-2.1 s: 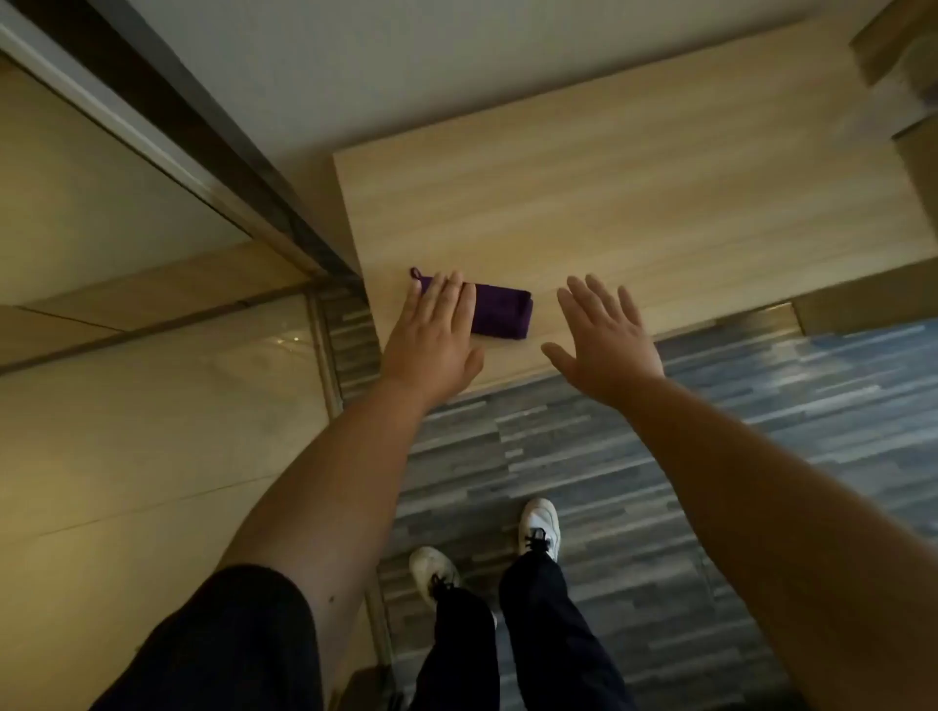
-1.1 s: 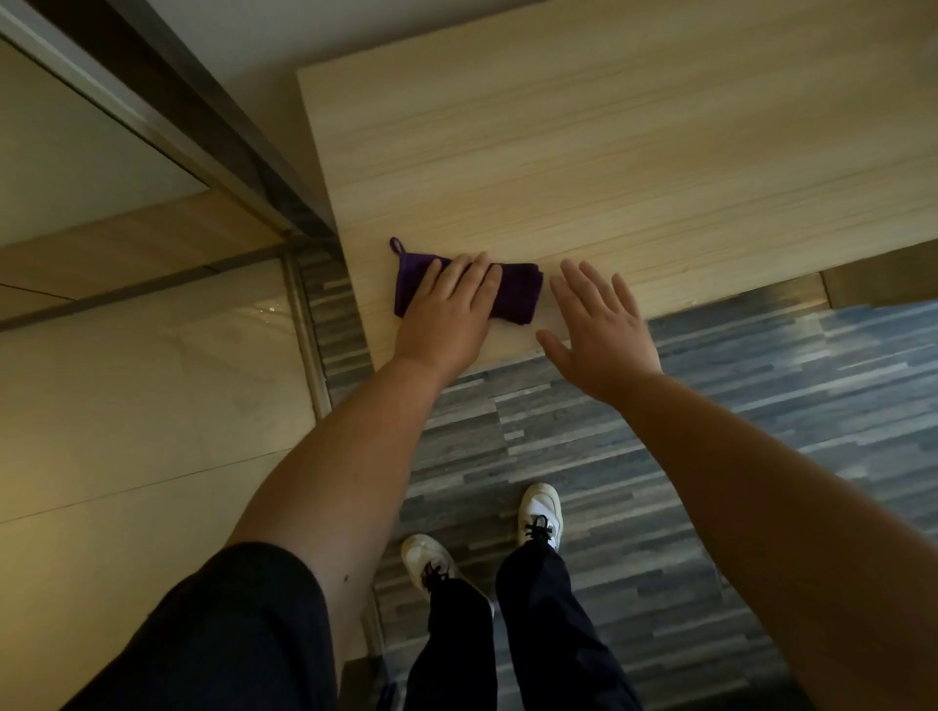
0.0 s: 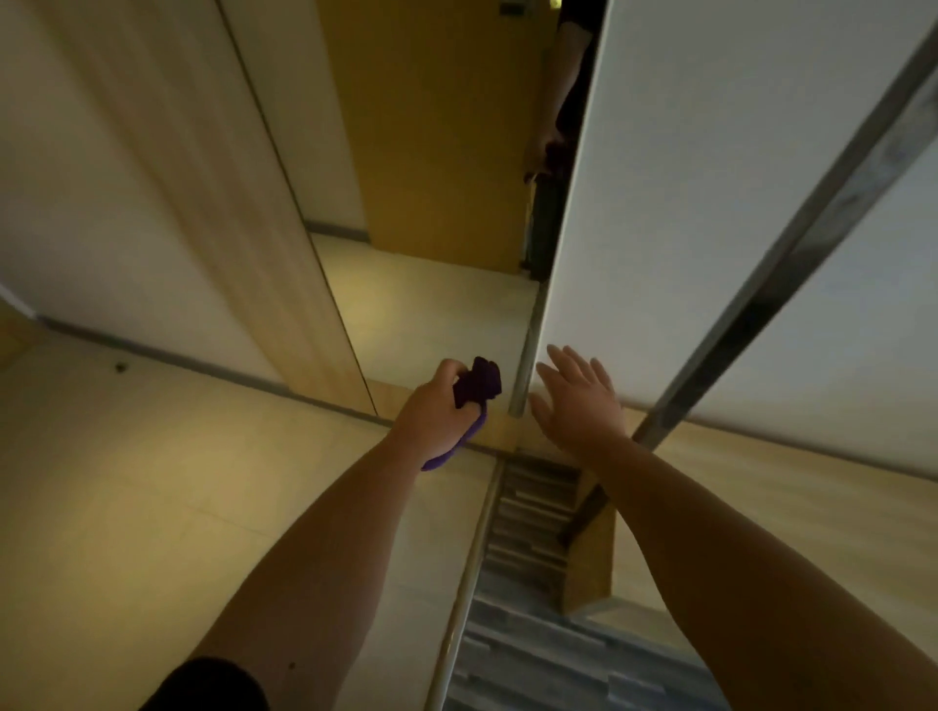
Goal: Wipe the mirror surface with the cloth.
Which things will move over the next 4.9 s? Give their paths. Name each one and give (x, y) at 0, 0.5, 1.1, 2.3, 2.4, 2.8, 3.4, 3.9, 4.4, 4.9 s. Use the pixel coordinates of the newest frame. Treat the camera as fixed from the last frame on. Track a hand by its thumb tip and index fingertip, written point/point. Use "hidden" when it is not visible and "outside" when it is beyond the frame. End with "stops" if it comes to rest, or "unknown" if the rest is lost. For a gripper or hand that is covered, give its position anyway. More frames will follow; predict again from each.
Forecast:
purple cloth: (466, 399) (382, 130) outside outside outside outside outside outside outside outside
left hand: (473, 400)/(468, 372) (379, 183)/(376, 115) outside outside outside outside unknown
right hand: (529, 389)/(536, 356) (494, 137)/(507, 90) outside outside outside outside outside outside outside outside

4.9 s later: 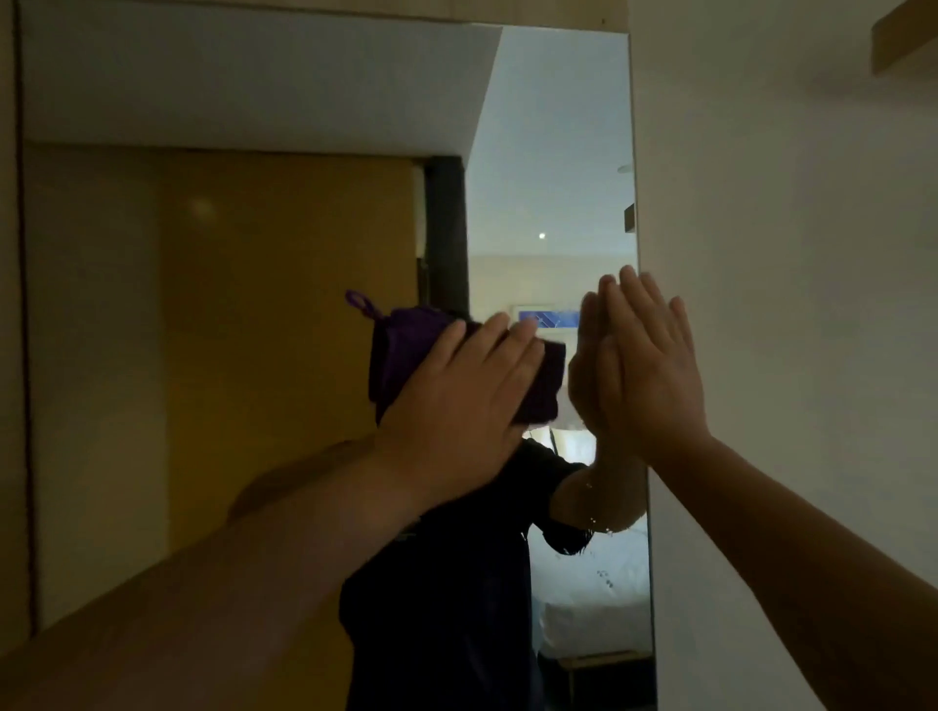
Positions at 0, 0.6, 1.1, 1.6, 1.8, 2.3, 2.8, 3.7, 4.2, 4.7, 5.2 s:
purple cloth: (466, 369) (507, 359) (562, 258) (573, 570) (550, 558) (125, 661) (122, 574) (273, 438) outside (326, 468) outside
left hand: (529, 415)/(526, 334) (548, 371)/(562, 323) (634, 283)/(621, 210) (607, 612)/(634, 548) (593, 564)/(609, 523) (184, 640)/(221, 588) (209, 606)/(194, 518) (328, 461)/(324, 386) outside (369, 465)/(375, 419) outside
right hand: (611, 331)/(612, 282) (648, 347)/(653, 303) (650, 352)/(656, 306) (650, 356)/(652, 310) (678, 347)/(667, 312) (344, 686)/(346, 602) (302, 619)/(304, 556) (455, 590)/(474, 521) (462, 585)/(473, 524) (532, 599)/(539, 523) (546, 582)/(551, 525)

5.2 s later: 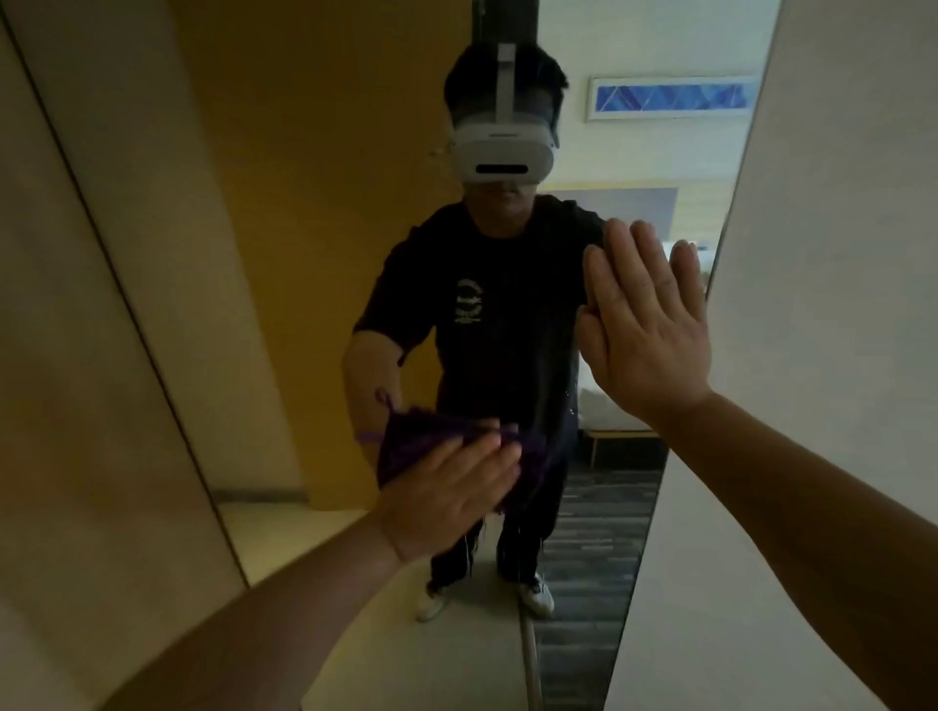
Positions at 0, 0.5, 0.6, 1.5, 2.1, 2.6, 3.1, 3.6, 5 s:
purple cloth: (457, 462) (469, 327) (505, 194) (547, 404) (581, 487) (560, 532) (283, 586) (216, 463) (372, 621)
left hand: (483, 483)/(517, 453) (494, 326)/(528, 304) (545, 186)/(563, 156) (578, 410)/(623, 394) (602, 512)/(639, 484) (592, 545)/(618, 518) (318, 573)/(342, 546) (250, 460)/(266, 443) (387, 645)/(416, 622)
right hand: (588, 301)/(603, 240) (644, 307)/(663, 241) (668, 290)/(691, 220) (741, 292)/(760, 231) (738, 299)/(778, 238) (741, 323)/(774, 260) (435, 566)/(440, 501) (362, 516)/(359, 461) (462, 504)/(466, 469)

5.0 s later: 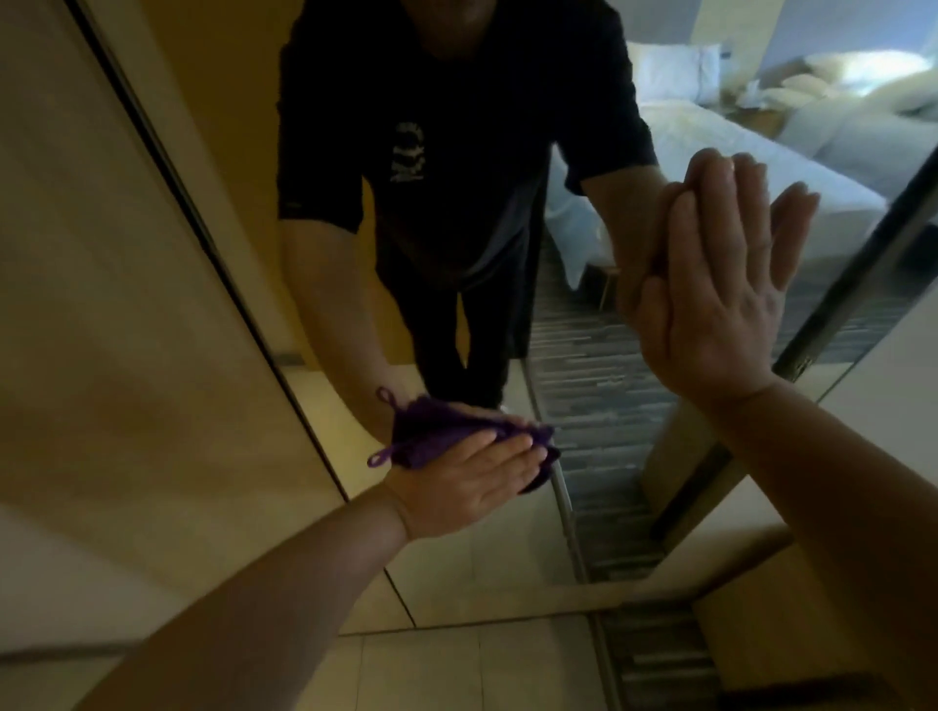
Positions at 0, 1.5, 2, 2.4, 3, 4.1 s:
purple cloth: (472, 450) (602, 469) (840, 223) (678, 429) (850, 312) (612, 539)
left hand: (498, 474)/(531, 445) (636, 469)/(660, 446) (898, 259)/outside (706, 454)/(734, 424) (898, 342)/outside (619, 540)/(657, 481)
right hand: (653, 263)/(698, 182) (830, 285)/(853, 220) outside (904, 357)/(924, 297) outside (861, 387)/(877, 313)

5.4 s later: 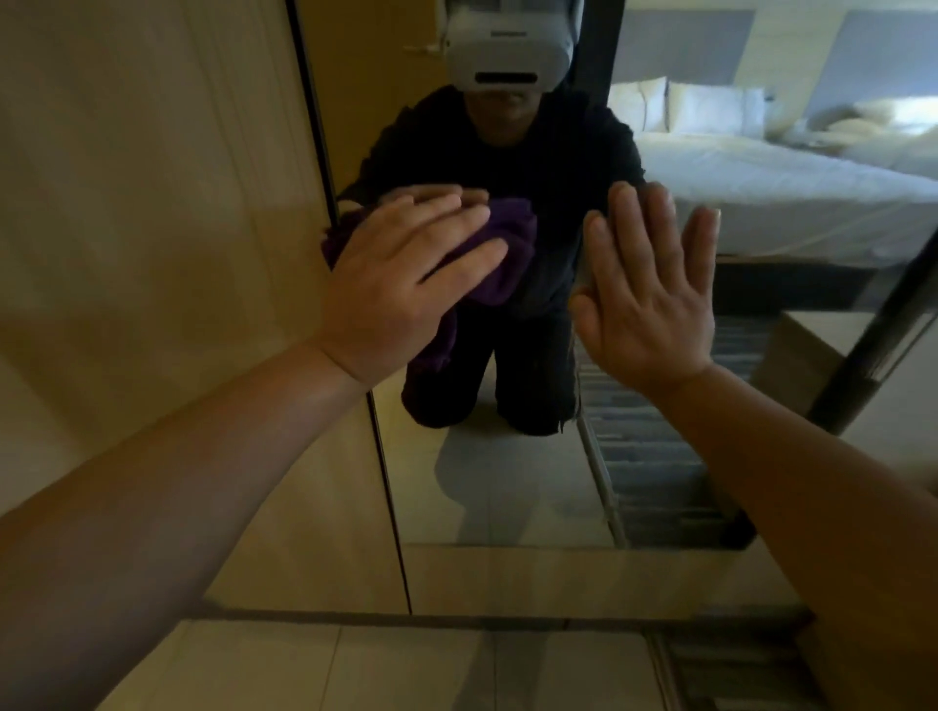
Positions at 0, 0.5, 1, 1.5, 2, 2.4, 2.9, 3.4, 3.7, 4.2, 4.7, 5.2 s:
purple cloth: (432, 261) (455, 346) (435, 539) (515, 129) (485, 516) (519, 416) (700, 210) (547, 530) (639, 410) (722, 365) (679, 483) (934, 91)
left hand: (480, 262)/(506, 232) (482, 366)/(512, 339) (447, 558)/(475, 536) (551, 129)/(581, 64) (485, 537)/(524, 526) (543, 431)/(569, 402) (725, 239)/(765, 195) (549, 556)/(586, 539) (678, 424)/(711, 390) (731, 393)/(780, 363) (705, 500)/(721, 473) outside
right hand: (578, 281)/(602, 206) (582, 276)/(607, 206) (586, 276)/(612, 202) (719, 254)/(782, 167) (727, 253)/(792, 173) (716, 255)/(781, 173) (830, 289)/(883, 221) (828, 289)/(891, 221) (850, 295)/(884, 227) (915, 269)/outside (932, 280)/outside outside

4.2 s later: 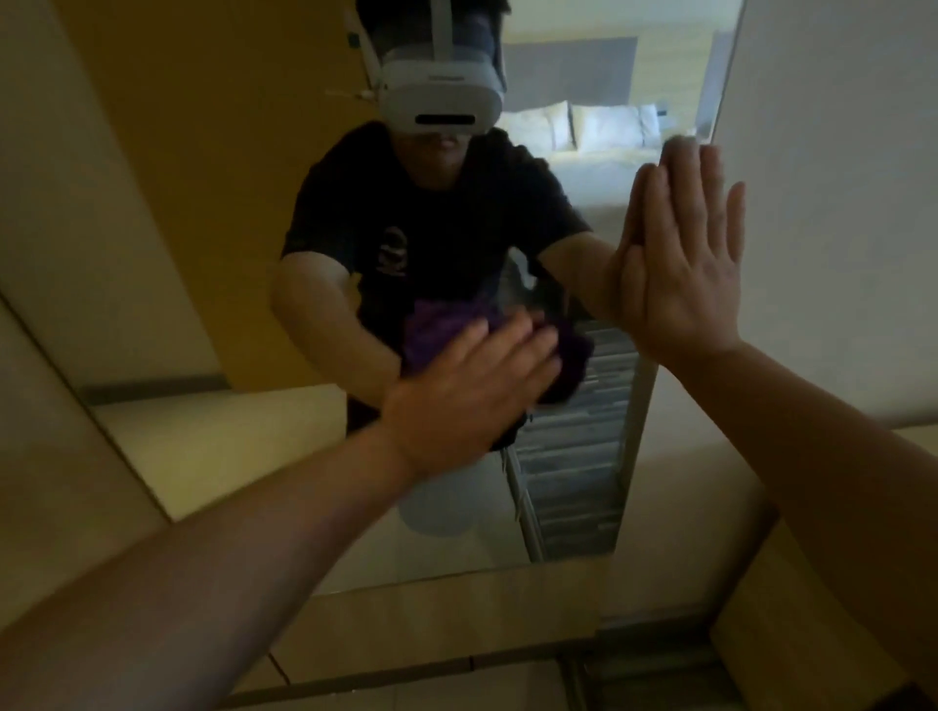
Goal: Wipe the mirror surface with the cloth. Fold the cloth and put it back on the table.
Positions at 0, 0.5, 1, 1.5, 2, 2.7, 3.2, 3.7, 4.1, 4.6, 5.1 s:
purple cloth: (494, 356) (492, 491) (566, 44) (562, 551) (514, 562) hidden hidden hidden hidden hidden outside
left hand: (510, 385)/(546, 346) (516, 506)/(537, 473) (601, 72)/outside (562, 573)/(589, 550) (526, 599)/(546, 584) unknown
right hand: (636, 232)/(664, 159) (646, 240)/(671, 155) (700, 245)/(771, 182) (708, 253)/(767, 191) (703, 252)/(764, 191) unknown

